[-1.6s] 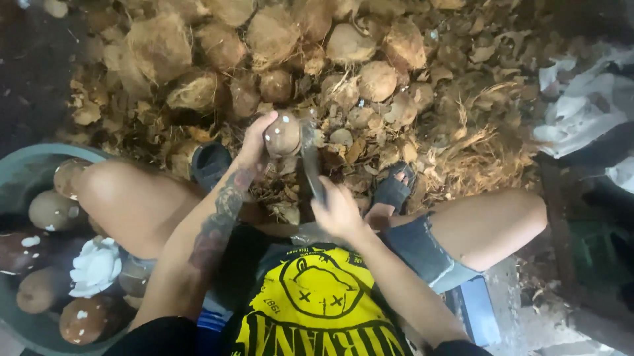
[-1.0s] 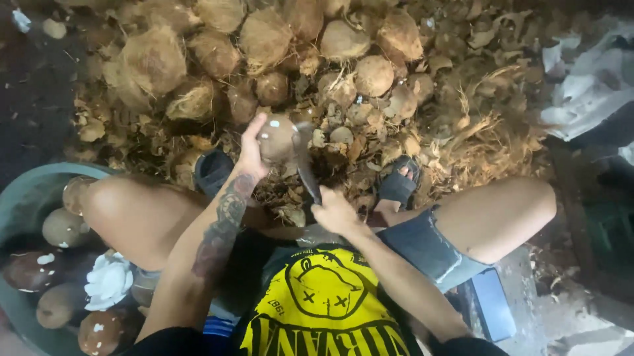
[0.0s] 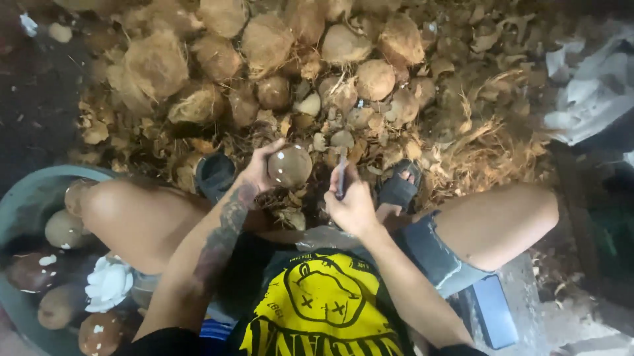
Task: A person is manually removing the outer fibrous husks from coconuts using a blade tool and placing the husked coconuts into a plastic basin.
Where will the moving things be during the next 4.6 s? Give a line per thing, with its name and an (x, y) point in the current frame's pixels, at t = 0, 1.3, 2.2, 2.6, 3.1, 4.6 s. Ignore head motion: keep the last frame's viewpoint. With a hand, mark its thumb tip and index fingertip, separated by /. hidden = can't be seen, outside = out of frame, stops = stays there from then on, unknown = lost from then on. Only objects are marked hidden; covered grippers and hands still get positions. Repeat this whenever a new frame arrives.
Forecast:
smooth brown coconut with white spots: (289, 166) (279, 140) (286, 147) (282, 133) (291, 149) (290, 150)
large dark-bladed knife: (342, 176) (313, 173) (326, 172) (342, 162) (315, 168) (310, 174)
left hand: (277, 135)/(292, 139) (272, 115)/(282, 118) (275, 120)/(283, 126) (261, 112)/(296, 122) (282, 122)/(298, 131) (282, 127)/(292, 137)
right hand: (331, 192)/(332, 190) (319, 205)/(322, 197) (323, 206)/(328, 203) (323, 190)/(331, 183) (314, 194)/(322, 182) (303, 203)/(311, 198)

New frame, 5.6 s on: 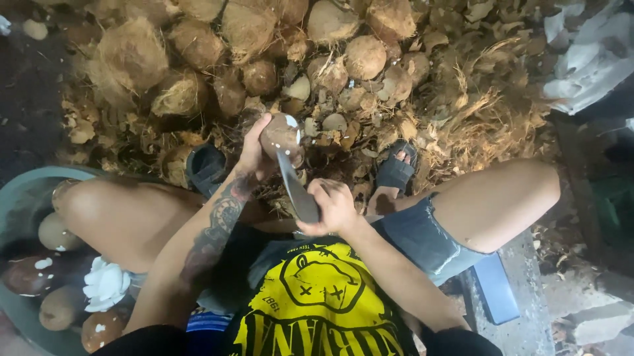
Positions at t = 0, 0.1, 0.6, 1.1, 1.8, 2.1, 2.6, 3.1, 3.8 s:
smooth brown coconut with white spots: (281, 137) (280, 136) (279, 132) (279, 137) (279, 136) (281, 130) (270, 128) (259, 124) (6, 263)
large dark-bladed knife: (296, 188) (308, 150) (314, 172) (299, 159) (305, 155) (299, 158) (319, 143) (314, 139) hidden
left hand: (270, 110)/(286, 119) (269, 113)/(283, 120) (267, 112)/(274, 117) (270, 114)/(277, 124) (277, 119)/(270, 117) (273, 115)/(268, 112) (255, 105)/(256, 114) (239, 95)/(247, 107) outside
right hand: (293, 215)/(308, 192) (292, 180)/(309, 178) (310, 163)/(312, 177) (292, 190)/(301, 188) (294, 179)/(309, 180) (304, 181)/(310, 171) (322, 168)/(336, 145) (318, 151)/(322, 144) (31, 294)/outside

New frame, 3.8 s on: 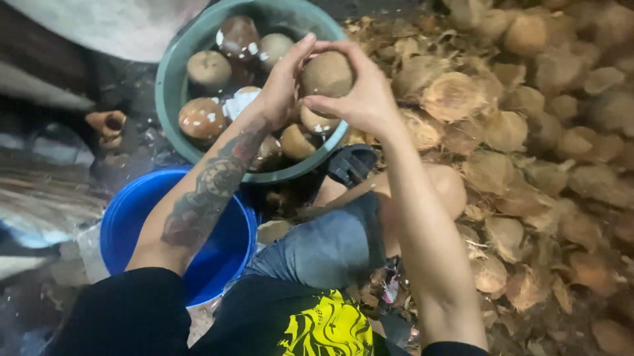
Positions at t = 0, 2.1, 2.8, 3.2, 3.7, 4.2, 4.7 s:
fibrous tan coconut: (478, 307) (478, 307) (458, 299) (468, 305) (547, 325) (462, 249) (450, 252)
left hand: (310, 39)/(337, 50) (446, 233)/(451, 221) (425, 211)/(435, 197) (431, 216)/(439, 198) (511, 261)/(506, 247) (489, 248)/(509, 241) (470, 261)/(493, 250)
right hand: (306, 103)/(322, 51) outside (471, 287)/(467, 312) (472, 293)/(460, 313) (508, 319)/(567, 334) (441, 269)/(475, 253) (475, 266)/(483, 255)

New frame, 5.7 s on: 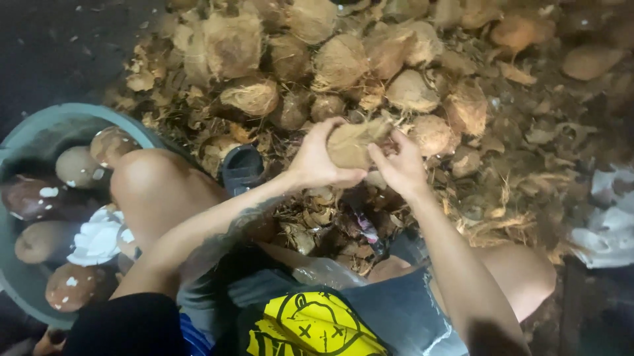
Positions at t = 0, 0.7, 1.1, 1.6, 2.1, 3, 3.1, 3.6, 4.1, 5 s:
fibrous tan coconut: (353, 146) (352, 156) (348, 159) (364, 168) (322, 141) (357, 166) (356, 168) (347, 198) (347, 180) (351, 171)
left hand: (364, 177)/(347, 124) (361, 185)/(351, 131) (356, 175)/(345, 124) (369, 201)/(356, 137) (309, 149)/(322, 106) (353, 198)/(361, 140) (347, 203)/(360, 142) (352, 209)/(359, 167) (340, 199)/(365, 143) (347, 189)/(355, 143)
right hand: (366, 143)/(374, 133) (388, 152)/(391, 133) (371, 135)/(380, 151) (401, 129)/(399, 128) (496, 81)/(506, 79) (379, 132)/(381, 131) (383, 130)/(382, 127) (467, 120)/(471, 109) (444, 118)/(409, 153) outside/(625, 128)

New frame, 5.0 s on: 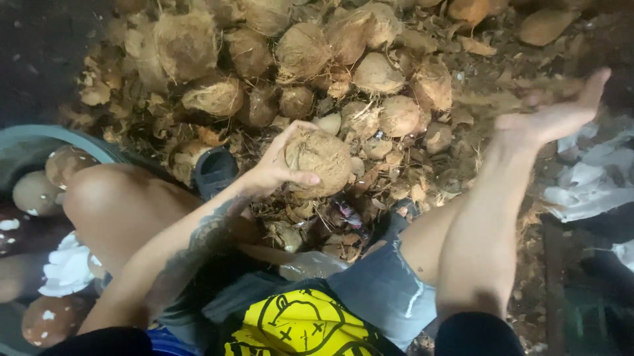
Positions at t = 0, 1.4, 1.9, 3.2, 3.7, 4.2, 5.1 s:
fibrous tan coconut: (319, 163) (313, 153) (311, 147) (305, 137) (305, 135) (299, 128) (302, 140)
left hand: (316, 181)/(320, 134) (316, 181)/(312, 119) (316, 169)/(313, 116) (304, 123)/(293, 117) (303, 141)/(292, 101) (282, 121)/(305, 100) (283, 126)/(307, 114)
right hand: (596, 85)/(570, 88) (363, 129)/(367, 120) (313, 160)/(318, 150) (313, 132)/(318, 127) (359, 106)/(362, 100) (325, 120)/(328, 109) (458, 195)/(473, 189)

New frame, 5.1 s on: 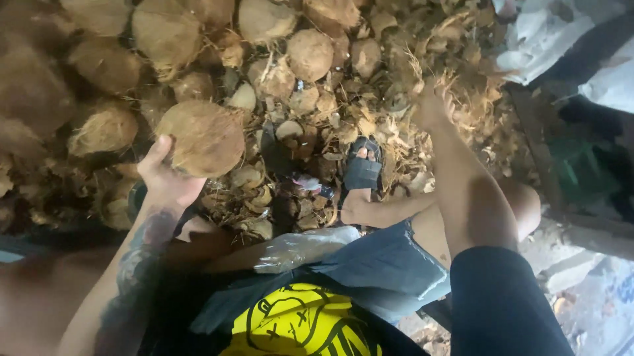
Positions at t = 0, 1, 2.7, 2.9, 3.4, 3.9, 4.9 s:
large dark-bladed knife: (287, 172) (282, 172) (288, 225) (287, 219) (286, 217) (265, 213) (380, 286)
fibrous tan coconut: (201, 138) (167, 142) (210, 165) (205, 167) (217, 166) (227, 173) (226, 173)
left hand: (167, 135)/(191, 106) (92, 139)/(159, 105) (176, 157)/(199, 143) (144, 158)/(191, 131) (183, 153)/(205, 142) (199, 153)/(219, 149) (204, 154)/(223, 150)
right hand: (410, 107)/(423, 94) (300, 191)/(314, 189) (292, 240)/(294, 244) (295, 235)/(297, 247) (293, 231)/(296, 237) (291, 248)/(293, 249) (292, 259)/(291, 253)

